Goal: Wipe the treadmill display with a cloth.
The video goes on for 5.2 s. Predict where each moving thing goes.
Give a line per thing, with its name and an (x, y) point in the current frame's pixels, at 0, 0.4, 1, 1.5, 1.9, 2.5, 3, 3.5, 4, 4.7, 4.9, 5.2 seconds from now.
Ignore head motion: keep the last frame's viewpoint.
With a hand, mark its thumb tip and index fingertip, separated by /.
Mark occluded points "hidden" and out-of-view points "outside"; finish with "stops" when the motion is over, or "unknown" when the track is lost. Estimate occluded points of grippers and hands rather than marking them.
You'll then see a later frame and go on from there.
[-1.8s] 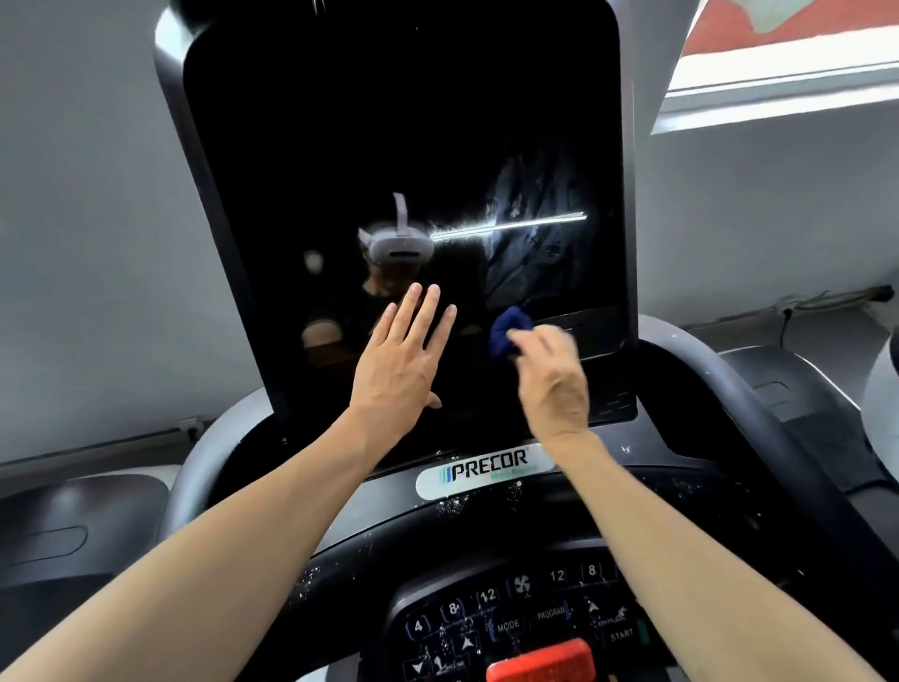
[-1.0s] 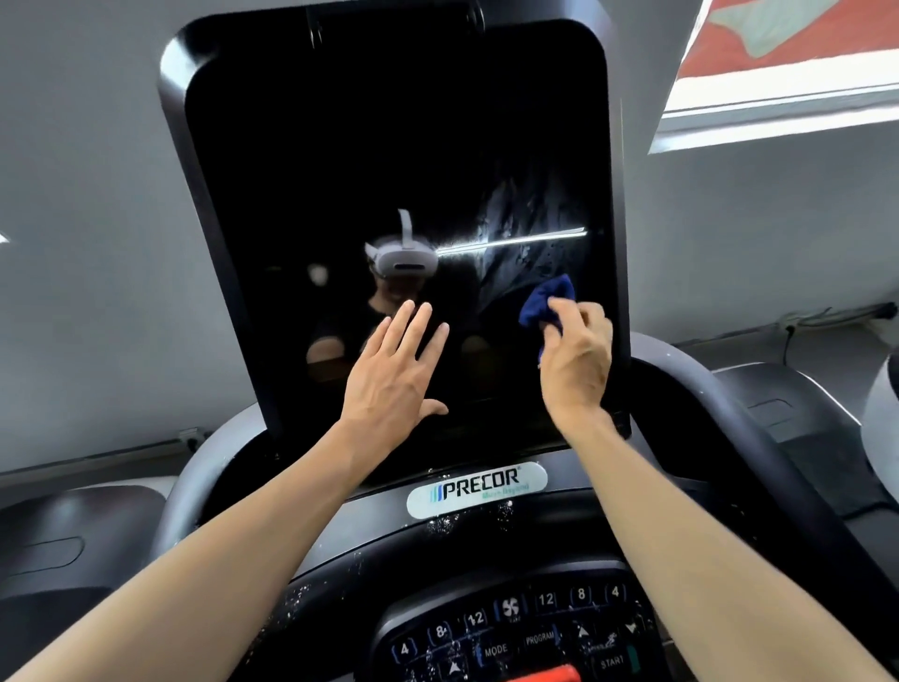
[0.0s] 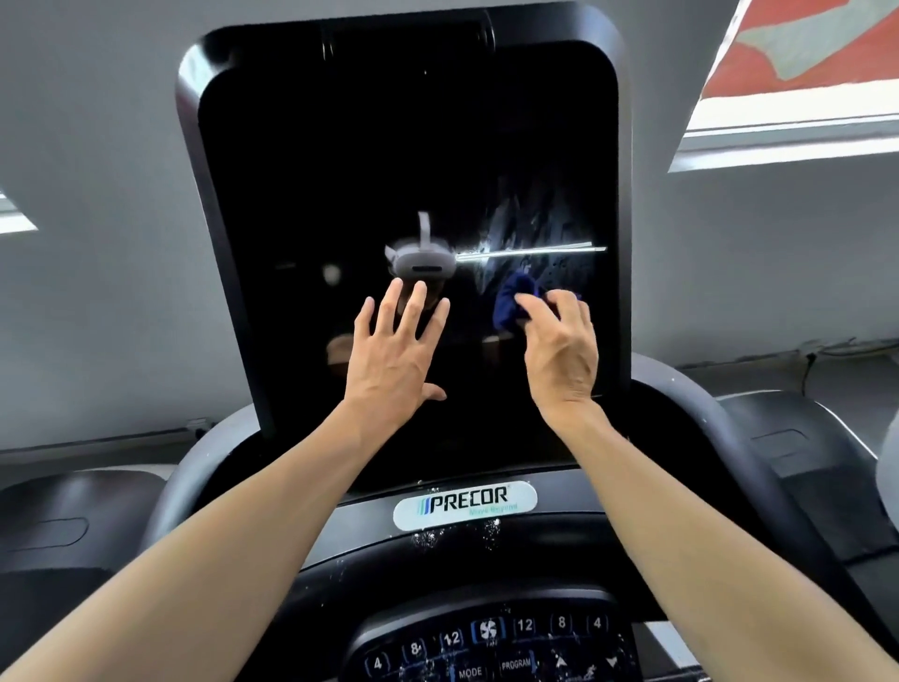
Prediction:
blue cloth: (515, 300) (530, 267) (485, 262) (509, 247) (479, 239) (501, 199) (501, 135) (519, 130) (458, 134) (522, 132) (540, 143) (554, 130)
left hand: (447, 391)/(440, 293) (447, 391)/(439, 294) (446, 390)/(440, 293) (450, 357)/(427, 262) (459, 323)/(435, 208) (459, 322)/(436, 207) (459, 321)/(436, 208) (459, 322)/(434, 207) (459, 322)/(436, 208) (489, 272)/(462, 137) (502, 280)/(460, 141) (502, 281)/(460, 141)
right hand: (537, 322)/(530, 298) (541, 296)/(543, 266) (502, 283)/(497, 255) (518, 277)/(515, 249) (490, 275)/(479, 245) (515, 231)/(509, 209) (520, 172)/(510, 155) (533, 165)/(526, 153) (491, 162)/(472, 136) (555, 169)/(534, 136) (560, 188)/(550, 155) (572, 181)/(563, 150)

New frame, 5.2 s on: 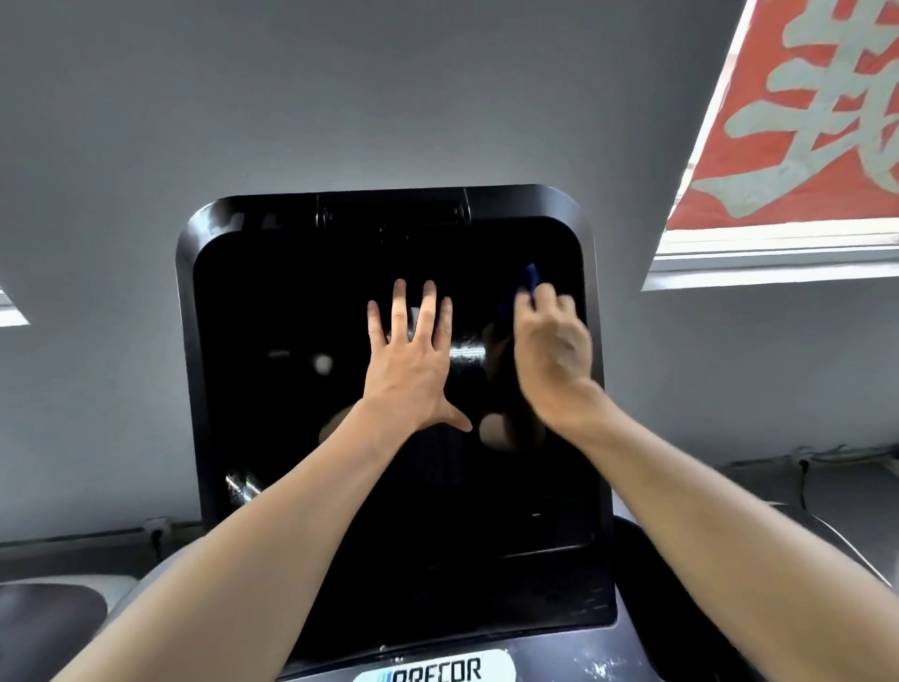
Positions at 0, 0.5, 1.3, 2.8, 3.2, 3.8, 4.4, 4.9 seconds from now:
blue cloth: (525, 287) (529, 304) (540, 251) (565, 397) (557, 493) (519, 519) (544, 416) (552, 387)
left hand: (478, 424)/(439, 294) (479, 424)/(447, 296) (479, 423)/(448, 295) (470, 465)/(471, 356) (475, 528)/(476, 417) stops
right hand: (543, 333)/(535, 303) (566, 347)/(557, 305) (561, 298)/(558, 252) (588, 448)/(584, 400) (566, 541)/(568, 502) (530, 559)/(536, 525) (563, 465)/(567, 416) (584, 413)/(566, 384)

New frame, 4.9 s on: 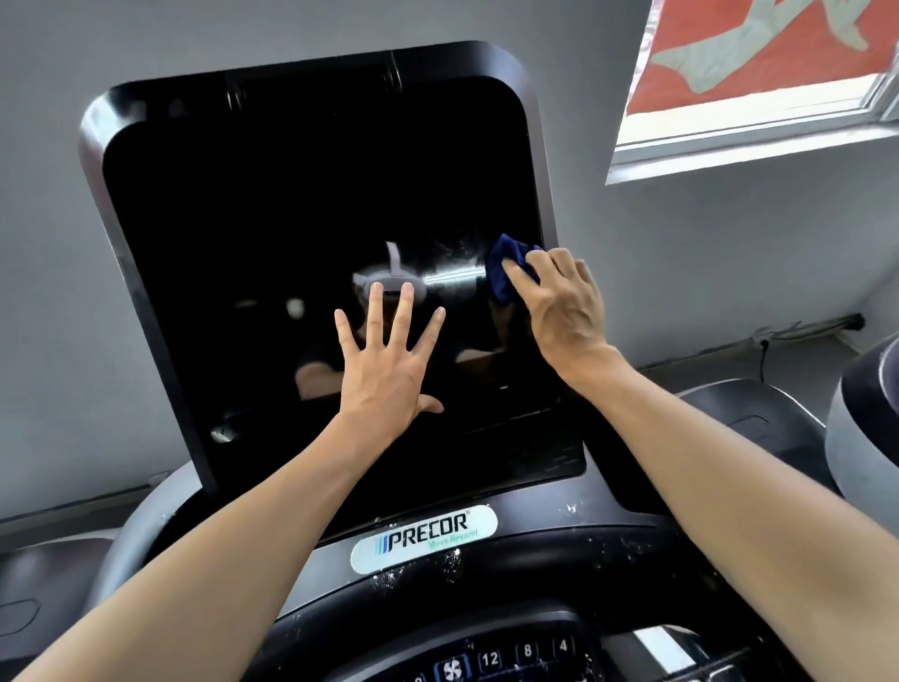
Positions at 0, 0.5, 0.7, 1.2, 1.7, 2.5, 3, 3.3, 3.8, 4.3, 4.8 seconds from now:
blue cloth: (507, 263) (479, 404) (503, 400) (552, 415) (540, 406) (495, 400) (466, 432) (358, 462) (286, 486) (281, 488) (330, 472)
left hand: (444, 405)/(434, 306) (439, 406)/(430, 311) (420, 410)/(420, 338) (403, 463)/(449, 426) (414, 447)/(460, 419) (418, 451)/(462, 421) (342, 490)/(331, 427) (285, 532)/(270, 479) (203, 569)/(218, 498) (181, 588)/(201, 500) (178, 585)/(198, 499)
right hand: (539, 284)/(520, 257) (492, 431)/(491, 404) (516, 432)/(518, 402) (542, 448)/(572, 413) (523, 434)/(550, 404) (508, 437)/(514, 397) (490, 453)/(477, 425) (385, 468)/(364, 456) (313, 479)/(304, 480) (309, 485)/(294, 482) (354, 468)/(339, 459)

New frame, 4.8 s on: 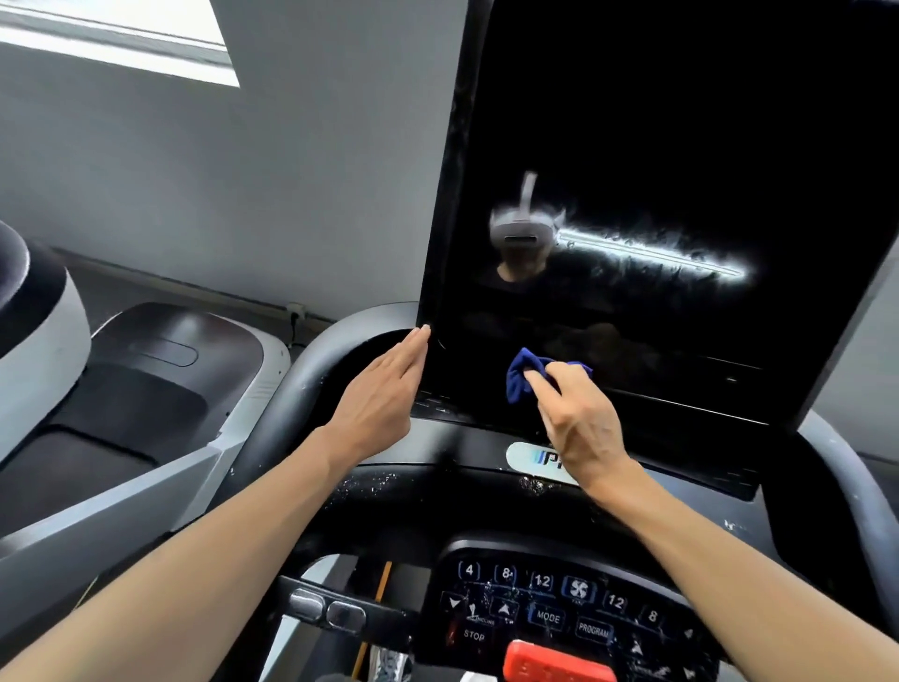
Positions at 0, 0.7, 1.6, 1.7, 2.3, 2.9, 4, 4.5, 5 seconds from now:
blue cloth: (528, 373) (543, 351) (745, 392) (770, 399) (837, 391) outside (809, 398) (813, 363) (840, 321)
left hand: (381, 397)/(417, 338) (455, 404)/(475, 355) (573, 434)/(617, 394) (576, 441)/(622, 401) (842, 396)/(823, 404) (779, 436)/(786, 415) (716, 421)/(728, 402) (713, 422)/(728, 405) (713, 386)/(767, 342)
right hand: (553, 380)/(540, 366) (555, 389)/(563, 345) (744, 439)/(776, 392) (764, 445)/(798, 395) (810, 429)/(852, 400) outside (801, 396)/(836, 387) (824, 346)/(853, 338) (854, 301)/(888, 288)

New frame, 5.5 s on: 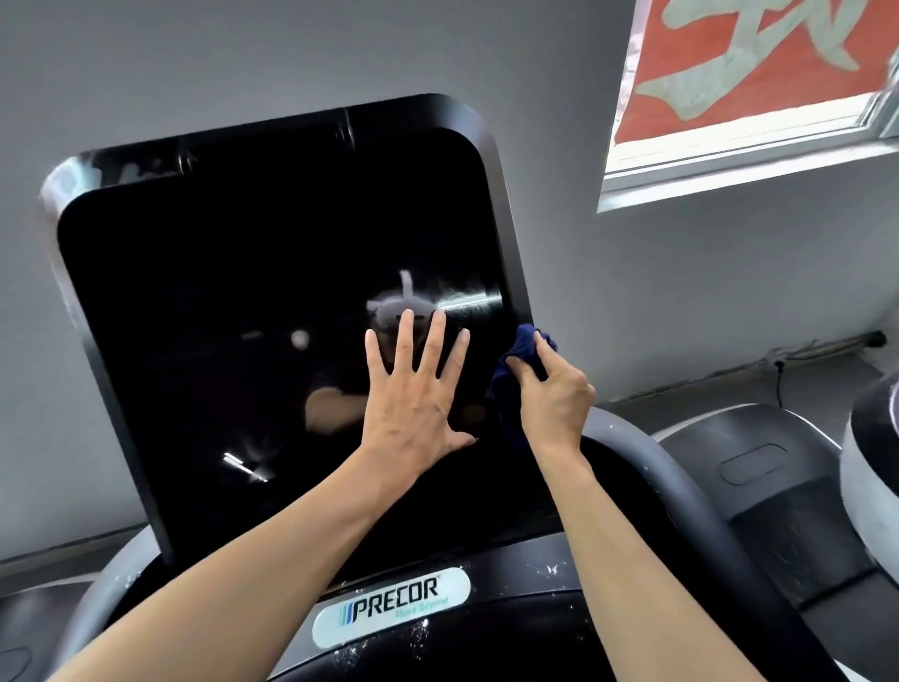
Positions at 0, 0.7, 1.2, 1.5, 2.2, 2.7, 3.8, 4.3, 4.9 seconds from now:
blue cloth: (517, 360) (511, 332) (507, 327) (506, 317) (499, 274) (494, 200) (474, 142) (457, 121) (427, 113)
left hand: (479, 436)/(458, 327) (467, 426)/(443, 321) (466, 427)/(444, 321) (461, 374)/(428, 288) (448, 336)/(419, 253) (428, 270)/(401, 211) (414, 218)/(371, 124) (406, 216)/(373, 127) (378, 224)/(314, 127)
right hand: (510, 356)/(532, 330) (504, 329)/(525, 303) (503, 315)/(515, 305) (500, 308)/(512, 297) (490, 271)/(503, 260) (476, 209)/(490, 201) (462, 171)/(472, 135) (450, 165)/(449, 112) (421, 168)/(411, 109)

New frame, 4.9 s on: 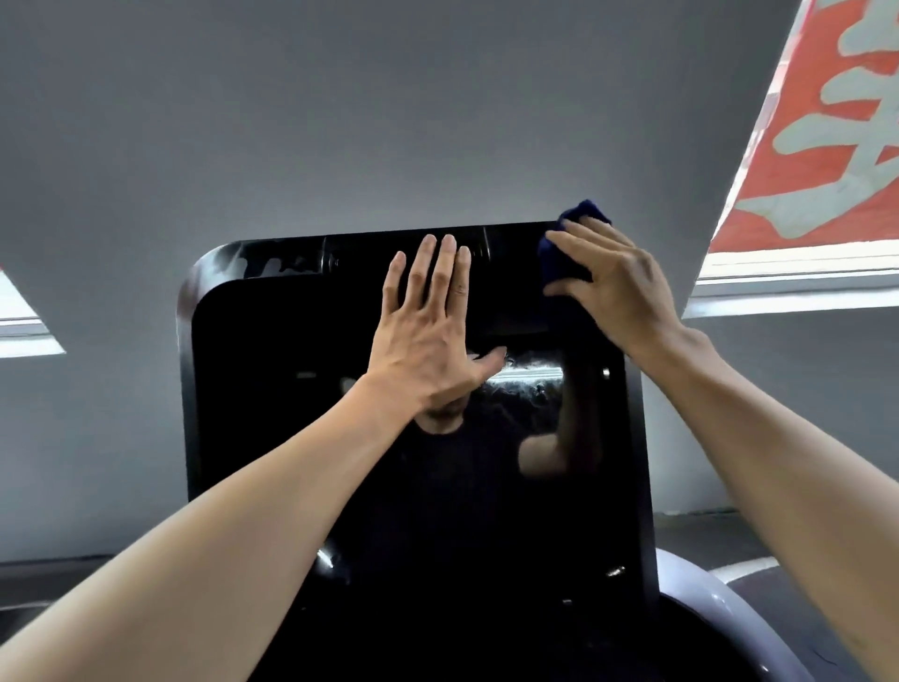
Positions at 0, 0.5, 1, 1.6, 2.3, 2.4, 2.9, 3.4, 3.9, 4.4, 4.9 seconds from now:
blue cloth: (569, 242) (561, 248) (612, 377) (587, 382) (473, 506) (522, 470) (383, 388) (246, 607) (340, 670) outside outside
left hand: (502, 347)/(455, 245) (509, 347)/(456, 246) (515, 390)/(472, 305) (485, 519)/(450, 436) (397, 565)/(361, 493) (388, 578)/(355, 504) (240, 644)/(212, 573) outside/(205, 650) outside outside outside
right hand: (551, 292)/(552, 236) (550, 296)/(551, 232) (606, 376)/(637, 343) (583, 403)/(603, 361) (468, 571)/(461, 496) (513, 514)/(524, 443) (355, 432)/(381, 360) (258, 669)/(236, 600) outside outside outside

